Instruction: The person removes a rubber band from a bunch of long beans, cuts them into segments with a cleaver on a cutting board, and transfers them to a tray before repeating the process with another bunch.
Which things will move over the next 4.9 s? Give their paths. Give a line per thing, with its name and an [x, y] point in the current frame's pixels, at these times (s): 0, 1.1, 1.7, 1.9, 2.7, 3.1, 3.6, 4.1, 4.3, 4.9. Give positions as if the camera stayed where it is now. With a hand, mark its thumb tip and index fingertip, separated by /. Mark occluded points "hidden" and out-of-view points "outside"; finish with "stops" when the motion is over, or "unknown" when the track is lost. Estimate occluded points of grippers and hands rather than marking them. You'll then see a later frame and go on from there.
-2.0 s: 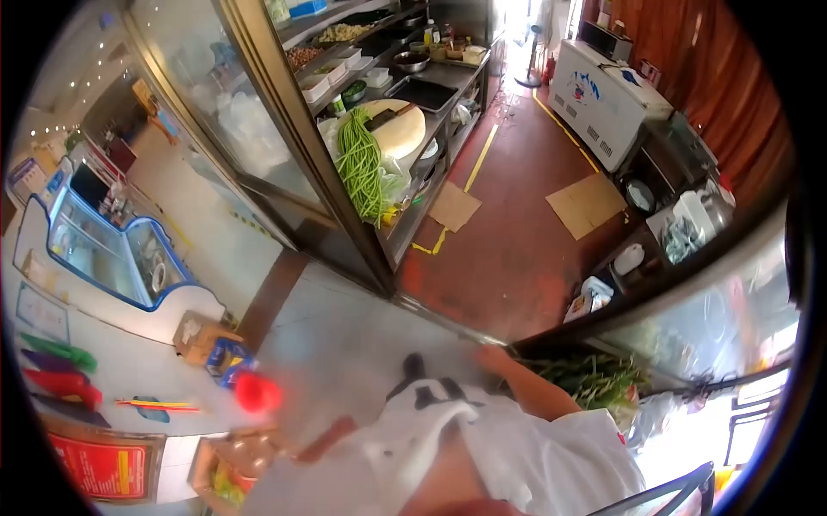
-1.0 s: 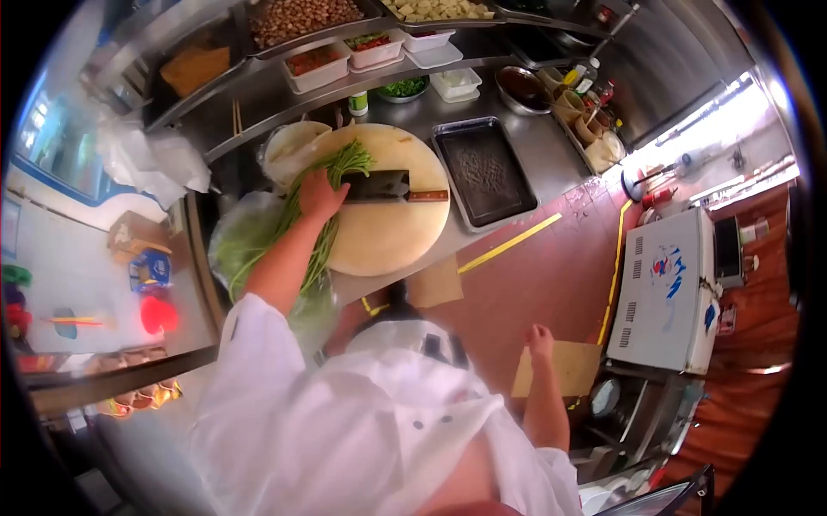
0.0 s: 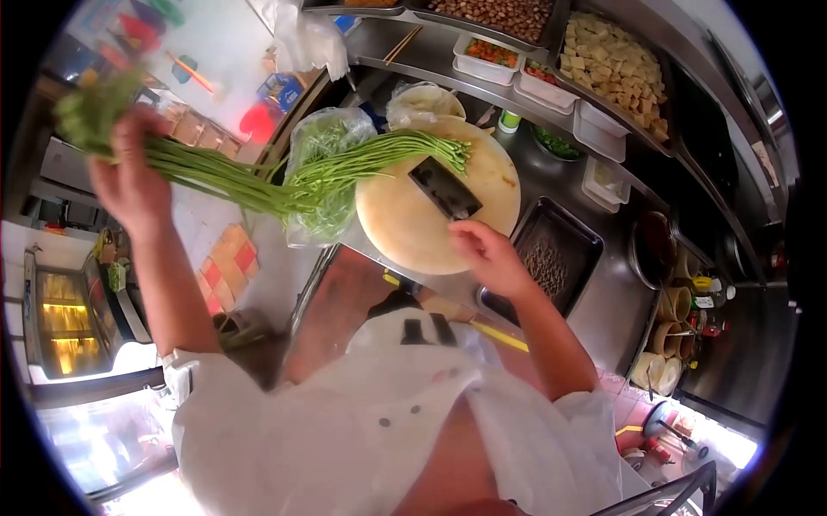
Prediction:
bunch of long green beans: [200, 168] [408, 205] [403, 230] [387, 225] [368, 201] [348, 194] [338, 188] [306, 239] [300, 247] [300, 243]
thin rubber band: hidden [381, 157] [436, 173] [423, 173] [365, 176] [341, 165] hidden hidden hidden hidden
left hand: [129, 115]/[137, 102] [388, 182]/[409, 138] [385, 207]/[395, 197] [353, 198]/[364, 194] [347, 174]/[350, 167] [324, 162]/[323, 161] [280, 157]/[285, 158] [244, 219]/[250, 216] [241, 226]/[250, 225] [248, 214]/[257, 216]
right hand: [458, 244]/[458, 230] [387, 163]/[394, 159] [457, 171]/[463, 169] [515, 178]/[521, 183] [359, 183]/[371, 173] [364, 169]/[359, 156] [273, 141]/[278, 108] outside outside outside

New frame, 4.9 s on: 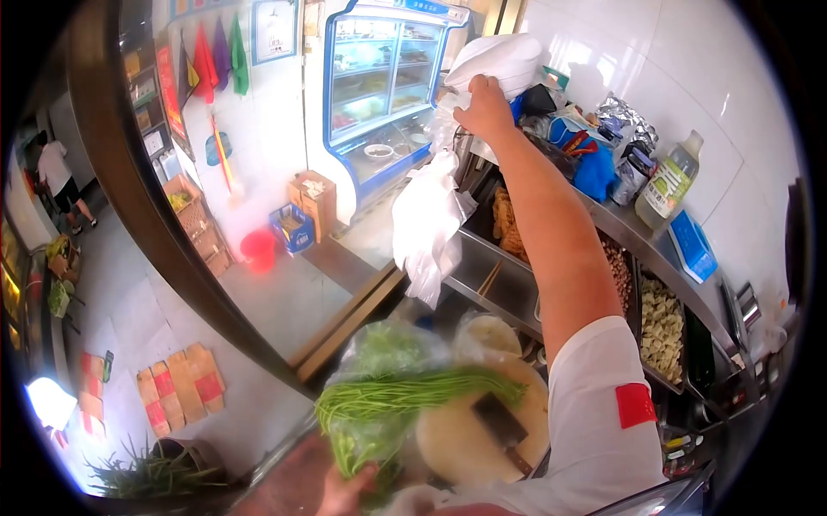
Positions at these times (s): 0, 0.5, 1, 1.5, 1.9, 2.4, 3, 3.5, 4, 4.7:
bunch of long green beans: [355, 458] [359, 455] [363, 454] [356, 458] [351, 480] [366, 484] [316, 407] [427, 395] [410, 387] [401, 369]
left hand: [371, 466]/[371, 463] [373, 463]/[372, 455] [375, 464]/[372, 453] [351, 451]/[346, 434] [319, 458]/[312, 426] [342, 436]/[338, 432] [327, 402]/[323, 368] [439, 402]/[440, 393] [428, 383]/[426, 379] [412, 371]/[410, 371]
right hand: [458, 112]/[474, 92] [449, 96]/[460, 85] [442, 136]/[453, 117] [493, 399]/[491, 392] [489, 491]/[485, 489] [496, 460]/[495, 454] [455, 415]/[458, 412] [465, 405]/[466, 405] [437, 430]/[441, 425] [465, 375]/[464, 375]

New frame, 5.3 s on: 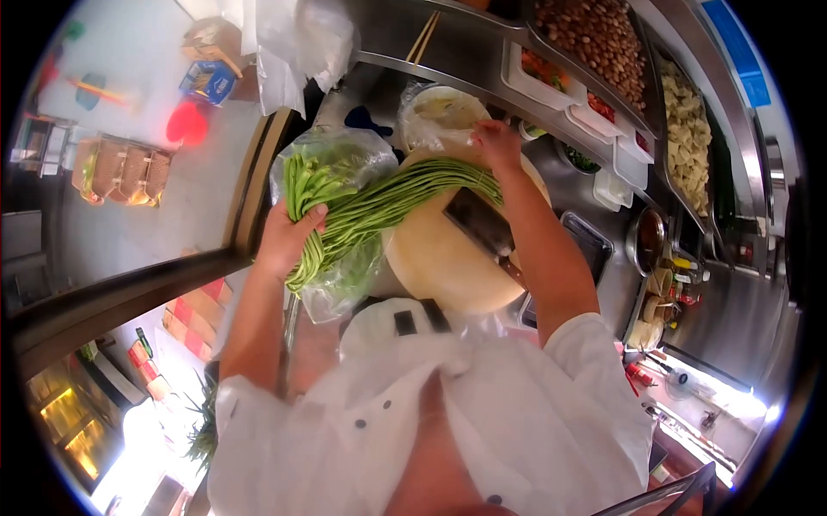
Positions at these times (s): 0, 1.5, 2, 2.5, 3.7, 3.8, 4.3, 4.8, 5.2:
bunch of long green beans: [308, 213] [303, 227] [275, 244] [233, 253] [304, 179] [307, 200] [313, 227] [301, 255] [132, 389]
bunch of long green beans: [390, 197] [390, 197] [383, 203] [346, 236] [356, 182] [360, 194] [378, 207] [408, 206] [406, 239]
left hand: [325, 205]/[321, 207] [320, 221]/[318, 217] [277, 243]/[280, 221] [242, 231]/[236, 190] [328, 146]/[331, 110] [333, 167]/[337, 125] [346, 203]/[350, 154] [313, 252]/[322, 204] [104, 400]/[68, 368]
right hand: [474, 126]/[476, 124] [492, 192]/[502, 160] [482, 190]/[489, 166] [446, 210]/[429, 152] [327, 159]/[345, 105] [343, 166]/[349, 124] [368, 166]/[369, 134] [421, 150]/[423, 127] [494, 116]/[500, 91]

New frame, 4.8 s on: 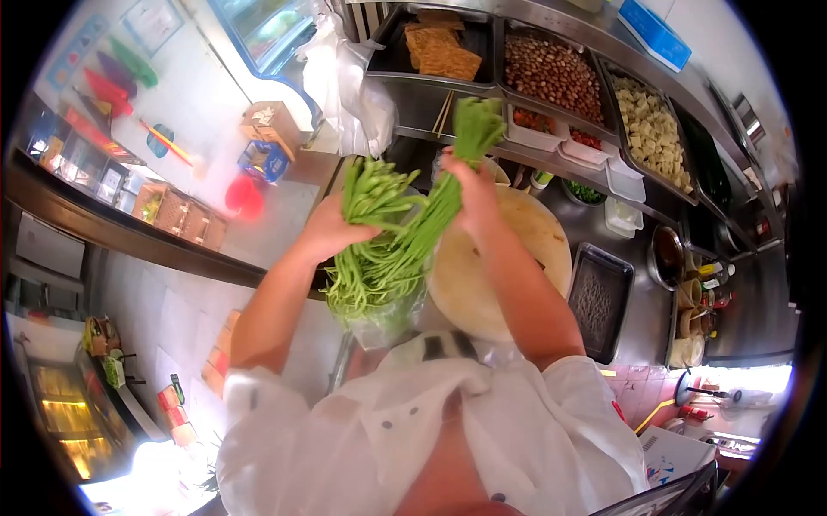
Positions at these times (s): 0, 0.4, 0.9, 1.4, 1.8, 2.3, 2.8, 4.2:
bunch of long green beans: [368, 232] [223, 274] [149, 389] [147, 433] [177, 416] [182, 403] [278, 262] [667, 371]
bunch of long green beans: [439, 206] [435, 207] [439, 199] [291, 210] [368, 248] [384, 260] [396, 253] [396, 253]
left hand: [377, 229]/[383, 199] [193, 271]/[170, 241] unknown
right hand: [442, 163]/[443, 154] [473, 127]/[477, 118] [482, 133]/[479, 114] [258, 175]/[258, 160] [377, 193]/[382, 191] [415, 196]/[425, 201] [366, 330]/[352, 228] [699, 381]/[714, 361]

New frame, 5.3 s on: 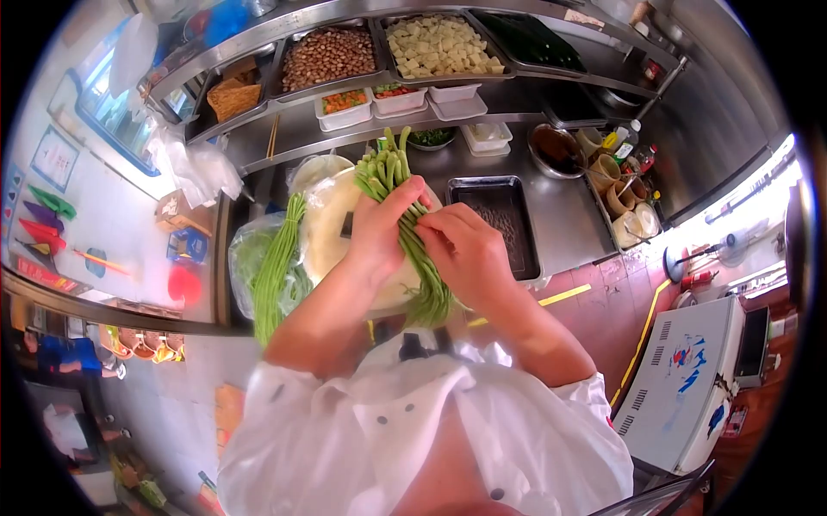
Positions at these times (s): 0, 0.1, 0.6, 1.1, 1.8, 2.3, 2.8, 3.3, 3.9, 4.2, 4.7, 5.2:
bunch of long green beans: [410, 226] [408, 229] [406, 240] [400, 248] [392, 259] [388, 245] [388, 245] [383, 264] [379, 261] stops
left hand: [419, 185]/[419, 185] [416, 186]/[414, 183] [417, 199]/[409, 192] [385, 202]/[396, 192] [405, 233]/[398, 217] [402, 223]/[398, 209] [397, 229]/[396, 216] [396, 250]/[391, 227] [397, 252]/[391, 221] [393, 255]/[386, 227] [390, 259]/[384, 220] [392, 264]/[389, 223]
right hand: [423, 233]/[425, 222] [427, 232]/[429, 219] [425, 239]/[427, 227] [414, 246]/[417, 235] [411, 252]/[407, 242] [387, 257]/[401, 252] [384, 244]/[392, 236] [406, 211]/[402, 193] [390, 227]/[385, 219] [389, 206]/[380, 194] [384, 212]/[365, 197] [386, 217]/[372, 212]

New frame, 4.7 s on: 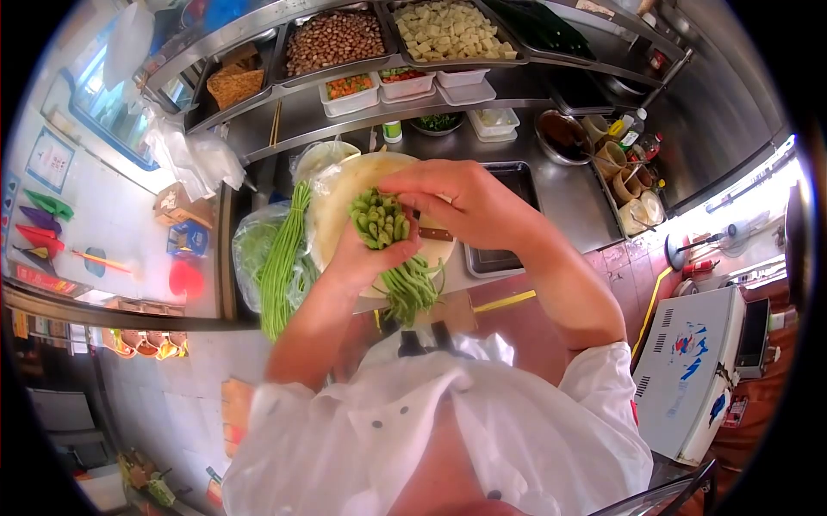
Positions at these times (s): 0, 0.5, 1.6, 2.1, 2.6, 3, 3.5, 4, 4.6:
bunch of long green beans: [394, 248] [399, 250] [405, 261] [404, 268] [407, 277] [313, 278] [105, 280] [313, 234] [324, 207]
cleaver with wooden handle: [421, 228] [421, 228] [421, 228] [421, 228] [421, 228] [421, 228] [421, 228] [410, 168] [418, 142]
left hand: [417, 249]/[408, 208] [419, 254]/[413, 211] [424, 282]/[429, 232] [425, 294]/[434, 239] [426, 305]/[433, 253] [268, 277]/[254, 235] [50, 216]/[46, 198] [375, 200]/[364, 185] [378, 185]/[364, 172]
right hand: [412, 199]/[391, 184] [416, 204]/[400, 199] [422, 229]/[427, 228] [435, 259]/[426, 254] [435, 270]/[436, 262] [457, 192]/[454, 198] [472, 284]/[471, 286] [437, 248]/[428, 224] [453, 244]/[441, 226]

